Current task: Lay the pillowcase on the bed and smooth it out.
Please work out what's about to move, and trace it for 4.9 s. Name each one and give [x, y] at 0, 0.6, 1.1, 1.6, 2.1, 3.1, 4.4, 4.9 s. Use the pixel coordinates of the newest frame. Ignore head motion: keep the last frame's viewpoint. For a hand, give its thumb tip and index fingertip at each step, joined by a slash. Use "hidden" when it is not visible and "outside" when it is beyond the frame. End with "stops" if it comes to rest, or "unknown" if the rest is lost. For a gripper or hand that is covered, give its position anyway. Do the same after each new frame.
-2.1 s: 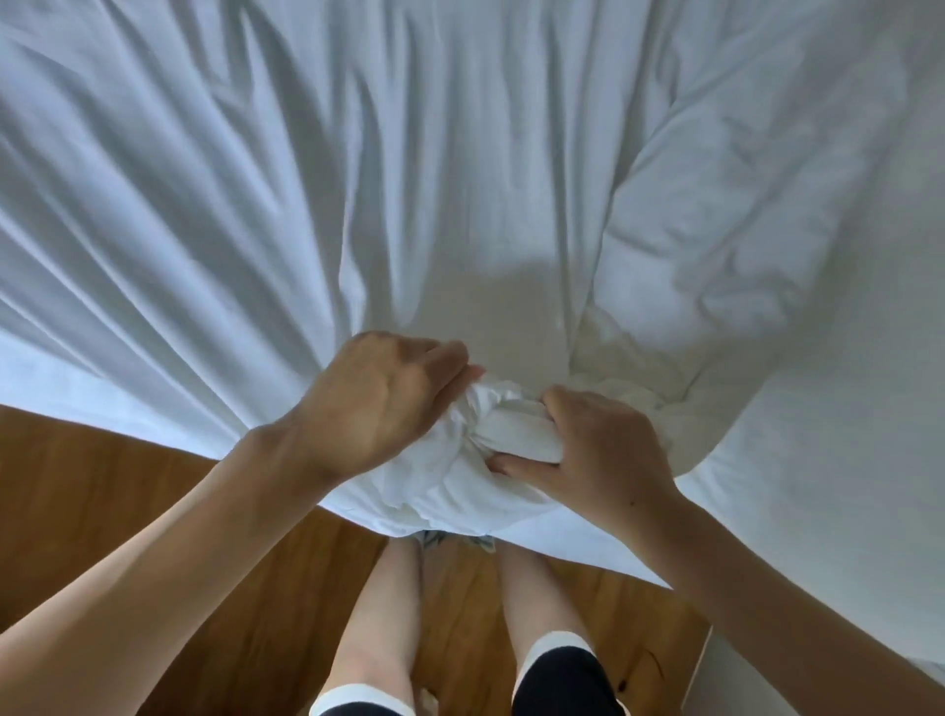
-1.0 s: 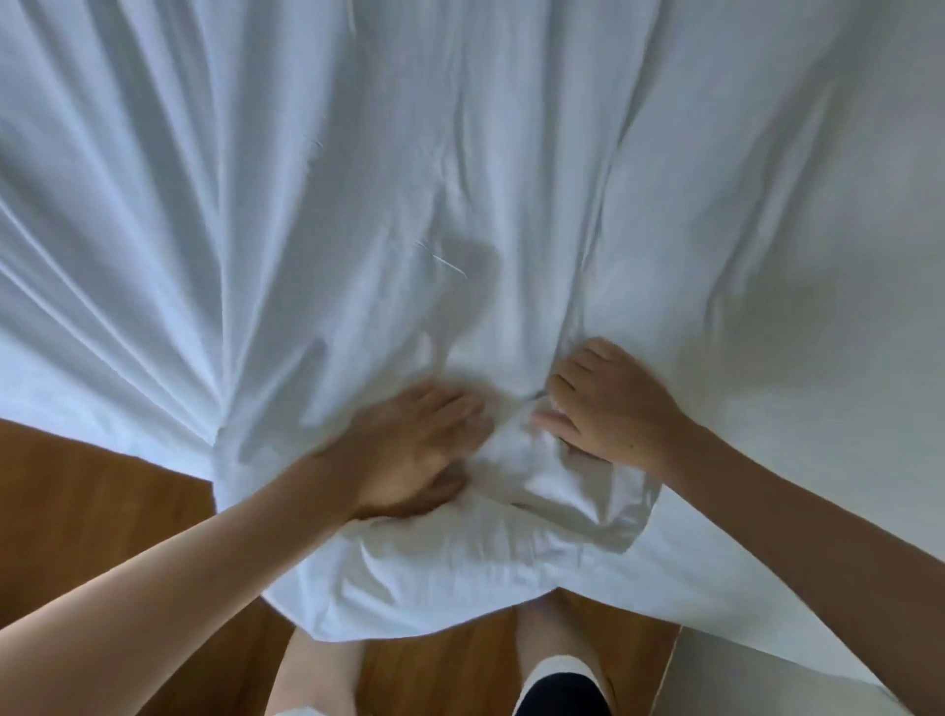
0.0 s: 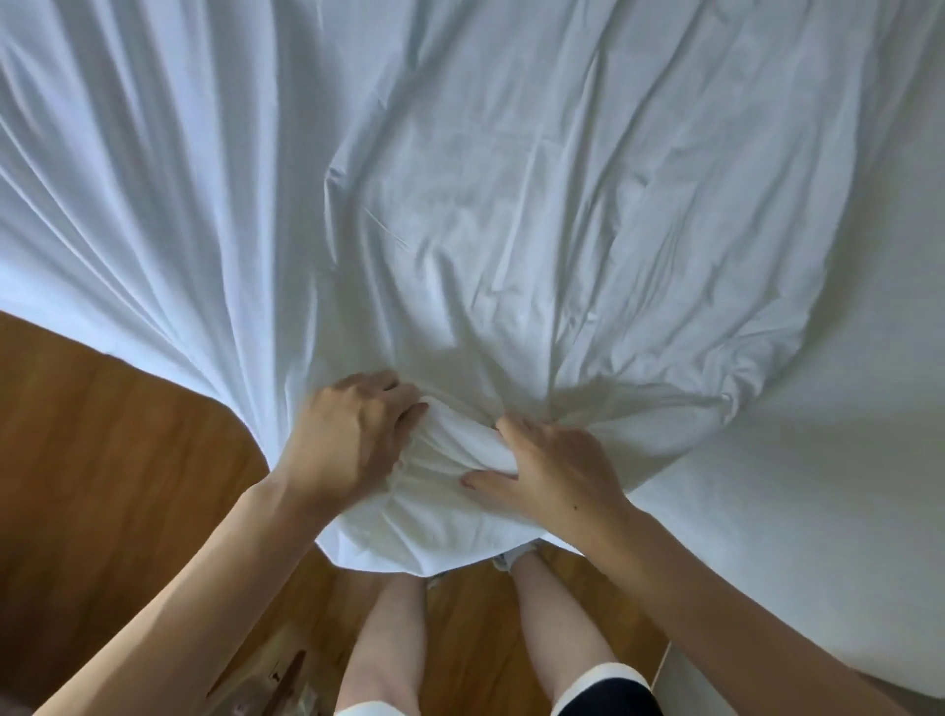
white duvet: [428, 236] [454, 246] [491, 266] [519, 288] [542, 308] [535, 308] [541, 257] [619, 280]
left hand: [423, 404]/[397, 425] [419, 505]/[409, 508] [562, 498]/[479, 476] [579, 543]/[530, 512] [493, 434]/[487, 481] [640, 642]/[648, 672] [852, 564]/[838, 546] [677, 518]/[673, 485]
right hand: [461, 471]/[514, 448] [626, 601]/[623, 564] [610, 591]/[617, 554] [624, 630]/[620, 634] [581, 560]/[612, 554] [740, 651]/[738, 655] [819, 455]/[866, 416] [732, 596]/[744, 542]

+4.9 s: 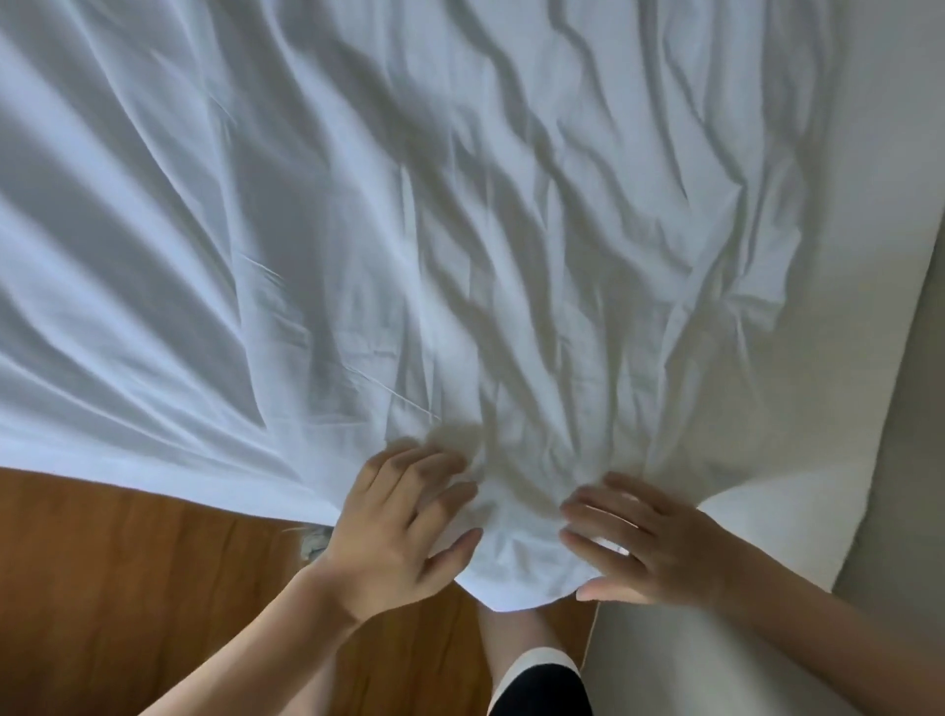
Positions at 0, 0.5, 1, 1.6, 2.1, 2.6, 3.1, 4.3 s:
white duvet: [399, 251] [458, 271] [542, 312] [542, 335] [404, 254] outside outside outside
left hand: [477, 513]/[470, 478] [597, 538]/[598, 493] [607, 479]/[596, 430] [650, 536]/[621, 560] [462, 513]/[462, 465] outside outside outside
right hand: [565, 573]/[565, 518] [621, 549]/[648, 565] [901, 461]/[882, 475] [734, 572]/[740, 544] [632, 474]/[622, 469] outside outside outside

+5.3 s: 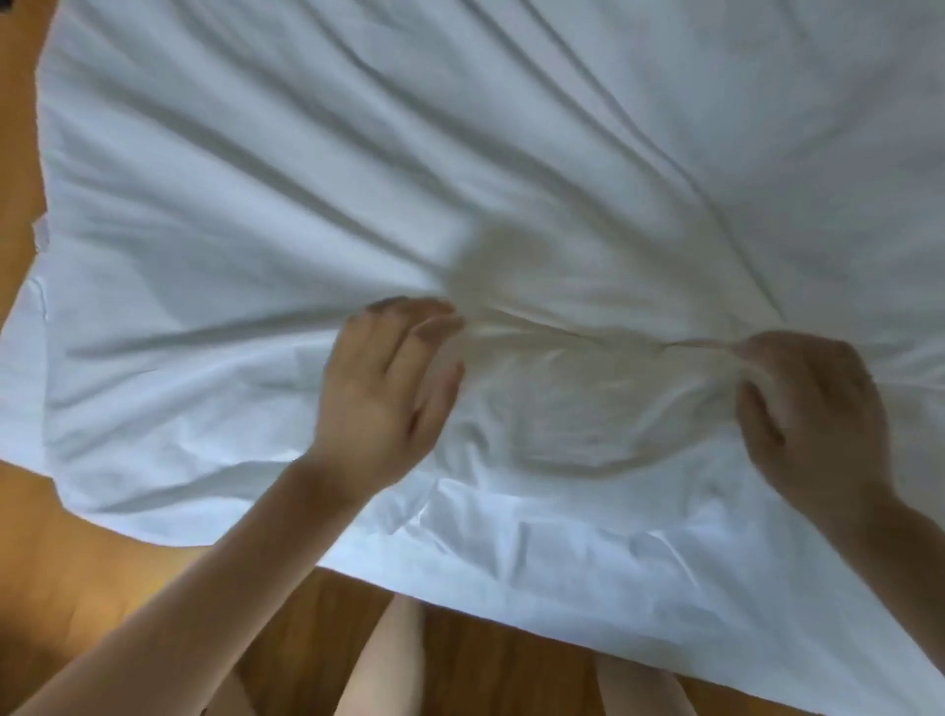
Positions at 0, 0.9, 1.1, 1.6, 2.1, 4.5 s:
white duvet: [502, 266] [494, 332] [484, 317] [477, 319] [473, 302] [415, 291]
left hand: [452, 342]/[457, 314] [317, 531]/[299, 537] [373, 489]/[367, 479] [329, 315]/[268, 324] [280, 305]/[251, 335] [48, 293]/outside
right hand: [751, 369]/[746, 346] [588, 593]/[592, 561] [558, 604]/[562, 529] [503, 346]/[543, 356] [527, 347]/[534, 340] [106, 458]/[120, 397]

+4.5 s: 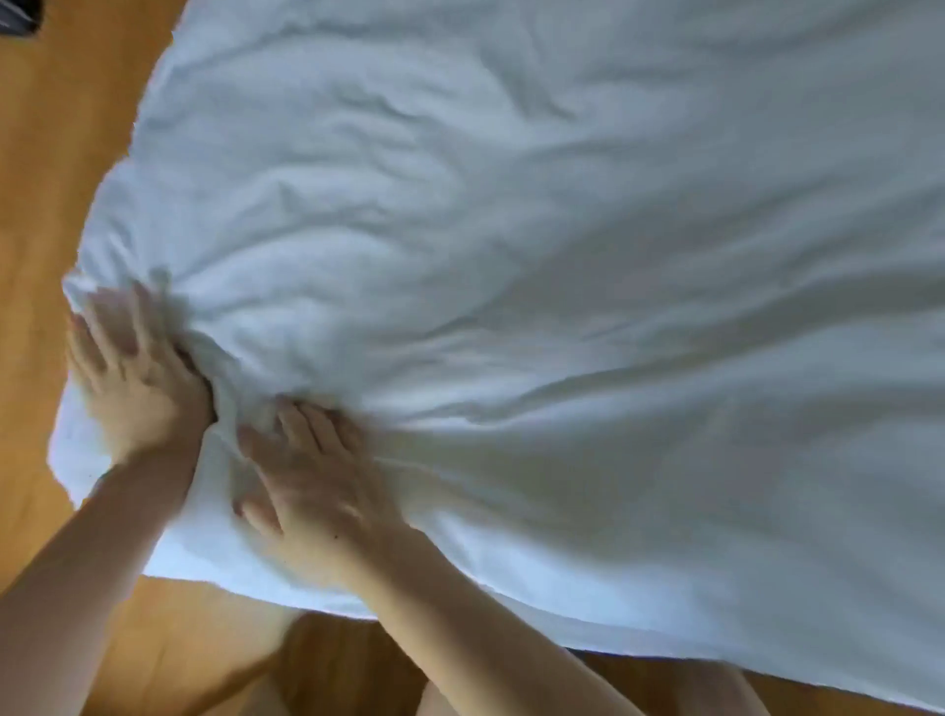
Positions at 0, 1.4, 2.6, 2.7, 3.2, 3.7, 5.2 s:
white duvet: [532, 310] outside outside outside outside outside outside
left hand: [160, 325]/[108, 283] outside outside outside outside outside outside
right hand: [253, 499]/[257, 433] outside outside outside outside outside outside

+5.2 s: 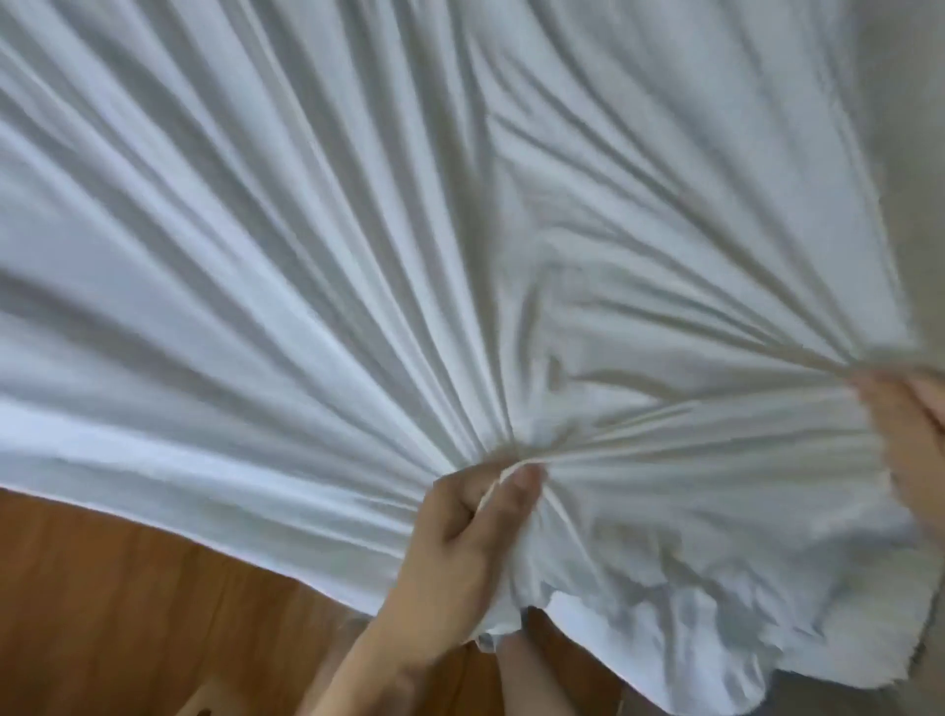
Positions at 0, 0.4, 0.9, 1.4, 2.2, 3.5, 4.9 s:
white duvet: [428, 281] [477, 324] [530, 339] [534, 347] [549, 324] outside [542, 12]
left hand: [567, 494]/[518, 528] [645, 581]/[644, 574] [630, 510]/[609, 473] outside [751, 394]/[739, 327] outside outside
right hand: [836, 368]/[847, 419] [886, 452]/[896, 427] [661, 528]/[707, 498] [856, 648]/[850, 626] [829, 331]/[896, 312] outside outside

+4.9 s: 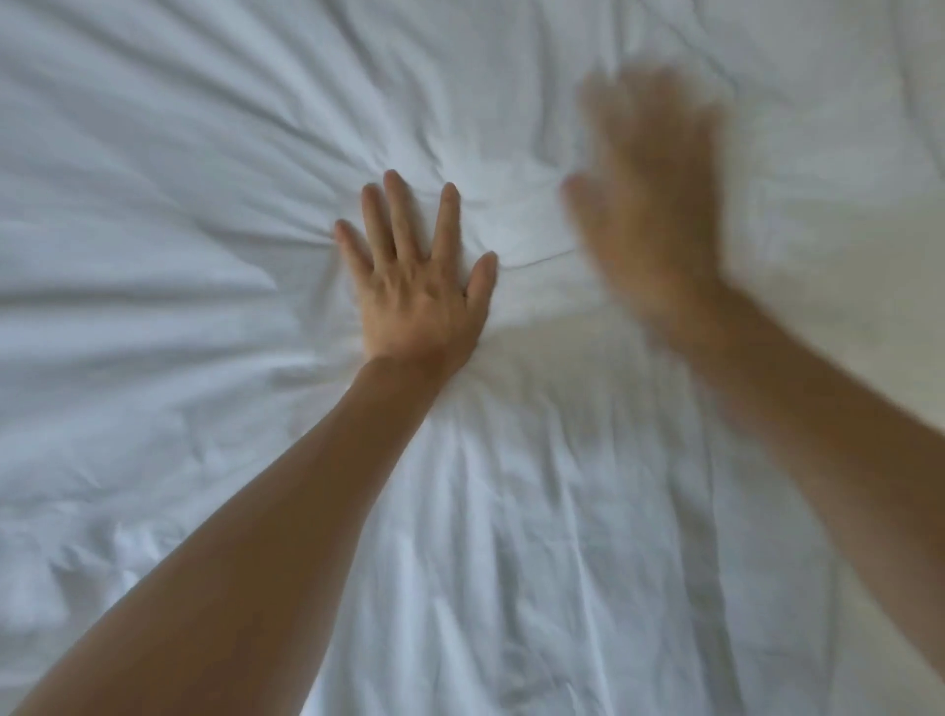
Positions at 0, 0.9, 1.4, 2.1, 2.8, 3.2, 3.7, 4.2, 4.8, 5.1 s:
white duvet: [428, 325] [248, 114] stops
right hand: [596, 182]/[629, 98] outside unknown

